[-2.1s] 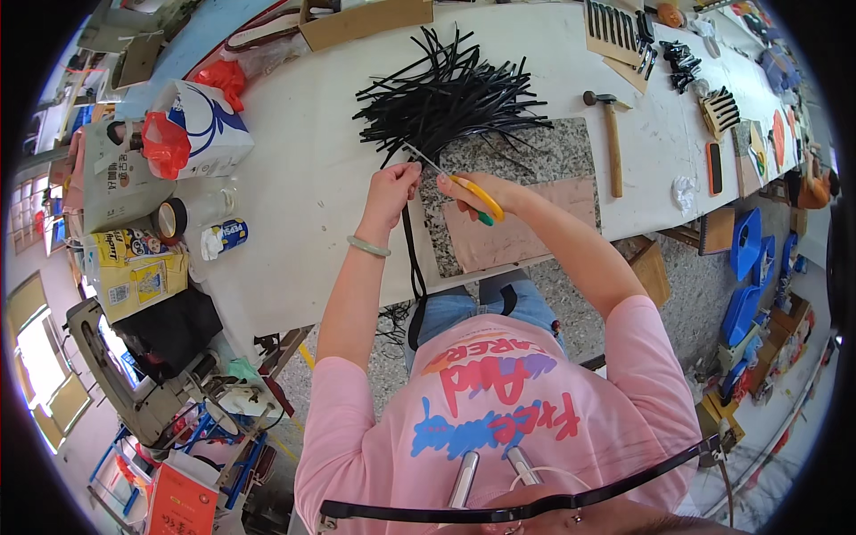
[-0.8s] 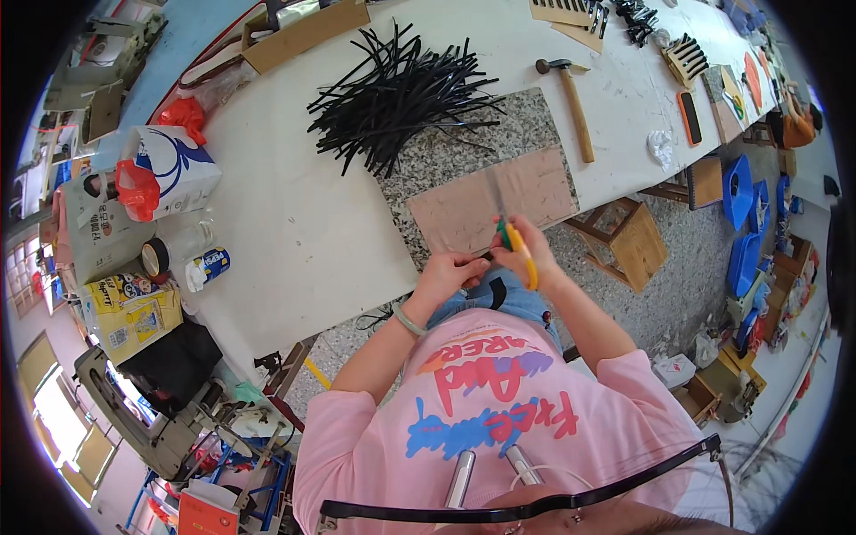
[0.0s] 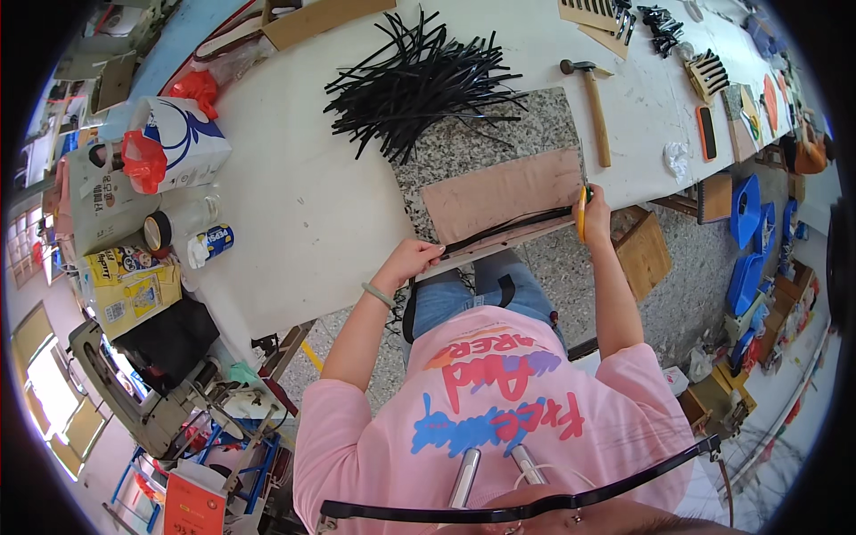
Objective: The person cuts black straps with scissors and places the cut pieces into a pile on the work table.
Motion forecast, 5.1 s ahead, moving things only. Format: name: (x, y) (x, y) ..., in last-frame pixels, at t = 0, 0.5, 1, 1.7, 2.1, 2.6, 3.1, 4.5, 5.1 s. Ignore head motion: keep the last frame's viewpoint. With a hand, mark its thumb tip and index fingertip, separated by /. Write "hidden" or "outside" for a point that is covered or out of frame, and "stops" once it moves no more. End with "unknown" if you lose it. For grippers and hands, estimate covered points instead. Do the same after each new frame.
yellow and green handled scissors: (583, 195) (596, 121) (439, 175) (532, 125) (466, 142) (410, 130) (414, 133) (437, 255) (548, 224)
bunch of long black straps: (461, 243) (395, 221) (392, 223) (294, 282) (236, 494) (332, 467) (345, 431) (423, 292) (488, 269)
left hand: (442, 248)/(441, 261) (402, 171)/(405, 178) (392, 150)/(384, 142) (199, 271)/(171, 261) unknown
right hand: (579, 202)/(590, 186) (586, 119)/(586, 110) (421, 175)/(436, 190) (510, 122)/(516, 119) (463, 163)/(478, 133) (421, 141)/(416, 116) (423, 139)/(419, 118) (444, 283)/(413, 242) (533, 242)/(540, 204)

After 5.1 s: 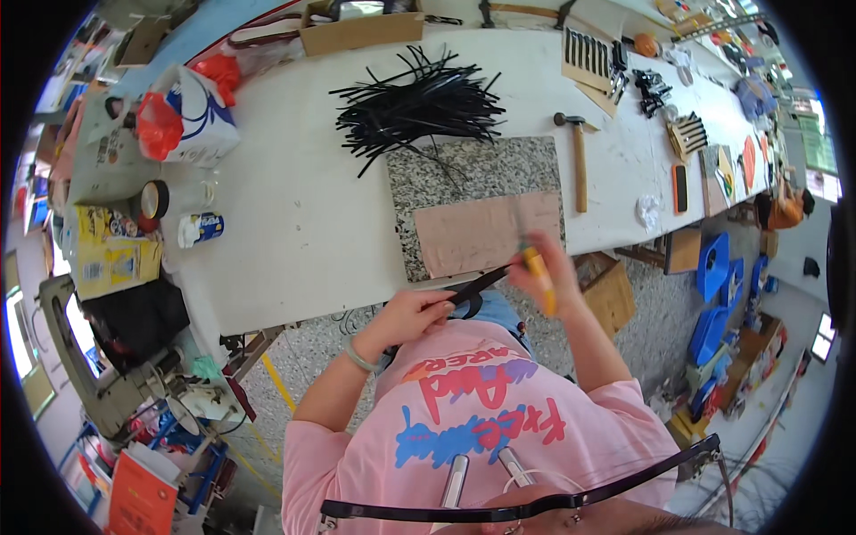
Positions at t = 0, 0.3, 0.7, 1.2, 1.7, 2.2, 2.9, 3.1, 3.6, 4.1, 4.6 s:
yellow and green handled scissors: (530, 254) (574, 244) (559, 242) (562, 236) (443, 207) (434, 178) (552, 247) (564, 247) (562, 243) (561, 242) (596, 175)
bunch of long black straps: (471, 289) (463, 281) (451, 267) (448, 263) (374, 245) (374, 248) (473, 273) (460, 274) (451, 269) (448, 269) (414, 223)
left hand: (447, 307)/(453, 289) (427, 294)/(430, 286) (424, 275)/(418, 278) (421, 265)/(418, 268) (386, 171)/(388, 175) (386, 178)/(389, 182) (449, 280)/(454, 280) (432, 282)/(434, 283) (427, 276)/(423, 274) (427, 273)/(423, 275) (408, 229)/(404, 237)
right hand: (514, 269)/(524, 236) (560, 254)/(573, 236) (553, 247)/(567, 234) (556, 239)/(572, 226) (433, 204)/(436, 212) (416, 180)/(425, 190) (536, 257)/(541, 239) (556, 255)/(567, 241) (553, 252)/(567, 238) (554, 251)/(566, 238) (572, 179)/(581, 175)

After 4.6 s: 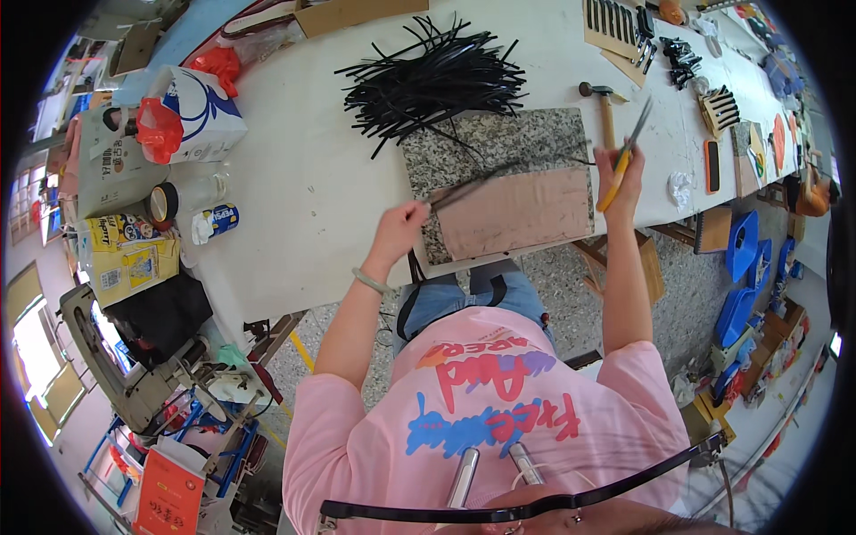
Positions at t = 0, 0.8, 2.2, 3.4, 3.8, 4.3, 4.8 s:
yellow and green handled scissors: (626, 152) (437, 178) (588, 217) (444, 164) (474, 176) (520, 227) (586, 214)
bunch of long black straps: (433, 205) (396, 233) (477, 250) (398, 223) (415, 265) (496, 252) (477, 251)
left hand: (427, 211)/(424, 218) (399, 160)/(400, 178) (454, 256)/(449, 254) (405, 144)/(391, 136) (450, 214)/(434, 176) (487, 262)/(489, 234) (454, 259)/(446, 269)
right hand: (600, 156)/(610, 151) (414, 177)/(435, 189) (582, 224)/(593, 211) (427, 165)/(447, 175) (462, 209)/(458, 180) (515, 247)/(517, 215) (582, 228)/(592, 212)

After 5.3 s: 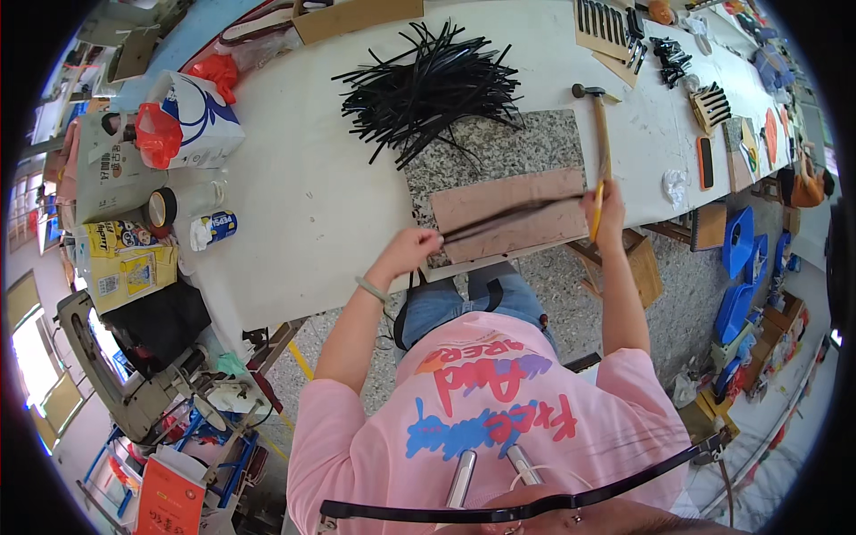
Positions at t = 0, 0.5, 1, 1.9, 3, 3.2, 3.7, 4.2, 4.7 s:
yellow and green handled scissors: (601, 190) (455, 181) (442, 163) (591, 200) (479, 168) (444, 154) (468, 140) (556, 215) (583, 217)
bunch of long black straps: (461, 233) (407, 227) (403, 228) (483, 260) (406, 222) (404, 228) (414, 239) (496, 256) (469, 251)
left hand: (442, 240)/(436, 249) (408, 150)/(408, 142) (403, 154)/(380, 136) (462, 276)/(465, 281) (408, 134)/(412, 147) (405, 137)/(407, 147) (430, 174)/(428, 156) (473, 270)/(475, 262) (445, 261)/(440, 268)
right hand: (587, 193)/(601, 181) (440, 182)/(456, 197) (422, 167)/(436, 175) (572, 224)/(573, 198) (473, 165)/(479, 165) (431, 158)/(444, 171) (450, 169)/(450, 154) (539, 236)/(543, 210) (578, 230)/(588, 217)

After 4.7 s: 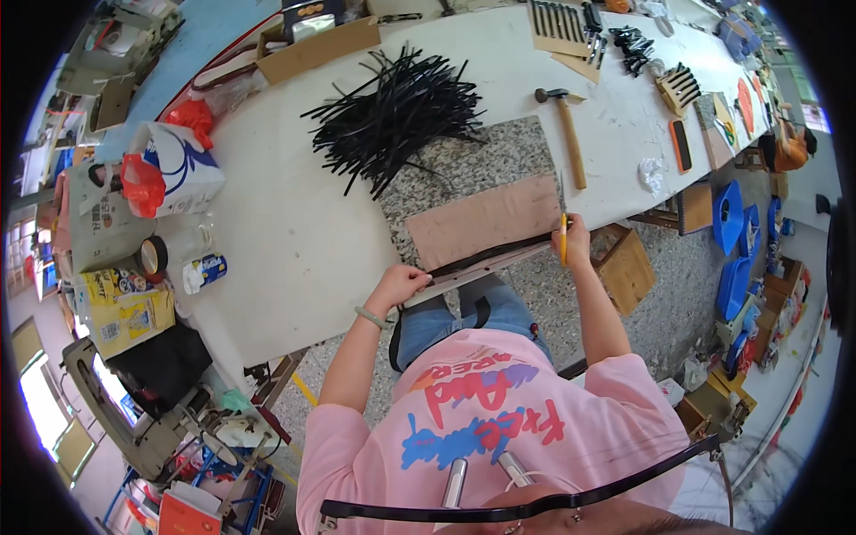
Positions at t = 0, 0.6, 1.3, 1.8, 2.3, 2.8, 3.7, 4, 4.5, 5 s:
yellow and green handled scissors: (563, 219) (523, 183) (426, 171) (509, 230) (563, 220) (564, 145) (434, 167) (508, 218) (556, 217) (541, 174)
bunch of long black straps: (452, 267) (385, 256) (385, 256) (472, 263) (456, 265) (387, 258) (395, 269) (470, 259) (456, 267) (387, 260)
left hand: (430, 280)/(425, 288) (382, 181)/(388, 188) (384, 184)/(391, 185) (461, 274)/(464, 266) (431, 278)/(427, 283) (389, 196)/(393, 203) (404, 209)/(401, 195) (456, 268)/(457, 268) (434, 278)/(430, 284) (385, 194)/(390, 199)
right hand: (559, 233)/(568, 218) (505, 175)/(508, 170) (408, 181)/(422, 191) (499, 250)/(499, 221) (557, 236)/(567, 220) (547, 147)/(566, 131) (418, 199)/(416, 178) (498, 238)/(497, 213) (552, 229)/(562, 214) (525, 174)/(540, 158)

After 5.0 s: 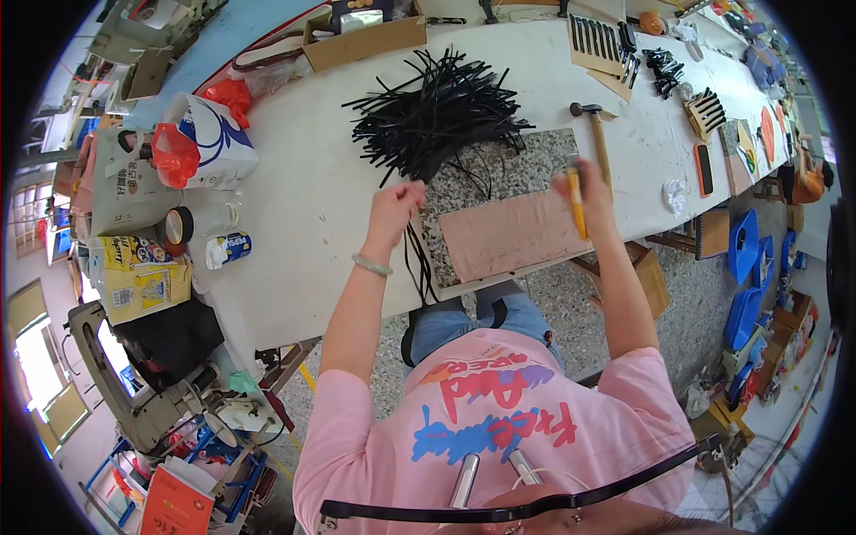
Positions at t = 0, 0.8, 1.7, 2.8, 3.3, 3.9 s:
yellow and green handled scissors: (574, 185) (455, 171) (599, 238) (462, 183) (458, 169) (580, 223)
bunch of long black straps: (417, 254) (410, 248) (484, 273) (409, 246) (409, 251) (501, 268)
left hand: (421, 189)/(425, 195) (415, 179)/(423, 190) (457, 285)/(459, 289) (412, 160)/(417, 167) (423, 177)/(428, 176) (480, 283)/(485, 278)
right hand: (558, 183)/(573, 169) (440, 182)/(448, 189) (585, 247)/(592, 230) (451, 184)/(464, 198) (446, 179)/(455, 189) (563, 241)/(566, 217)

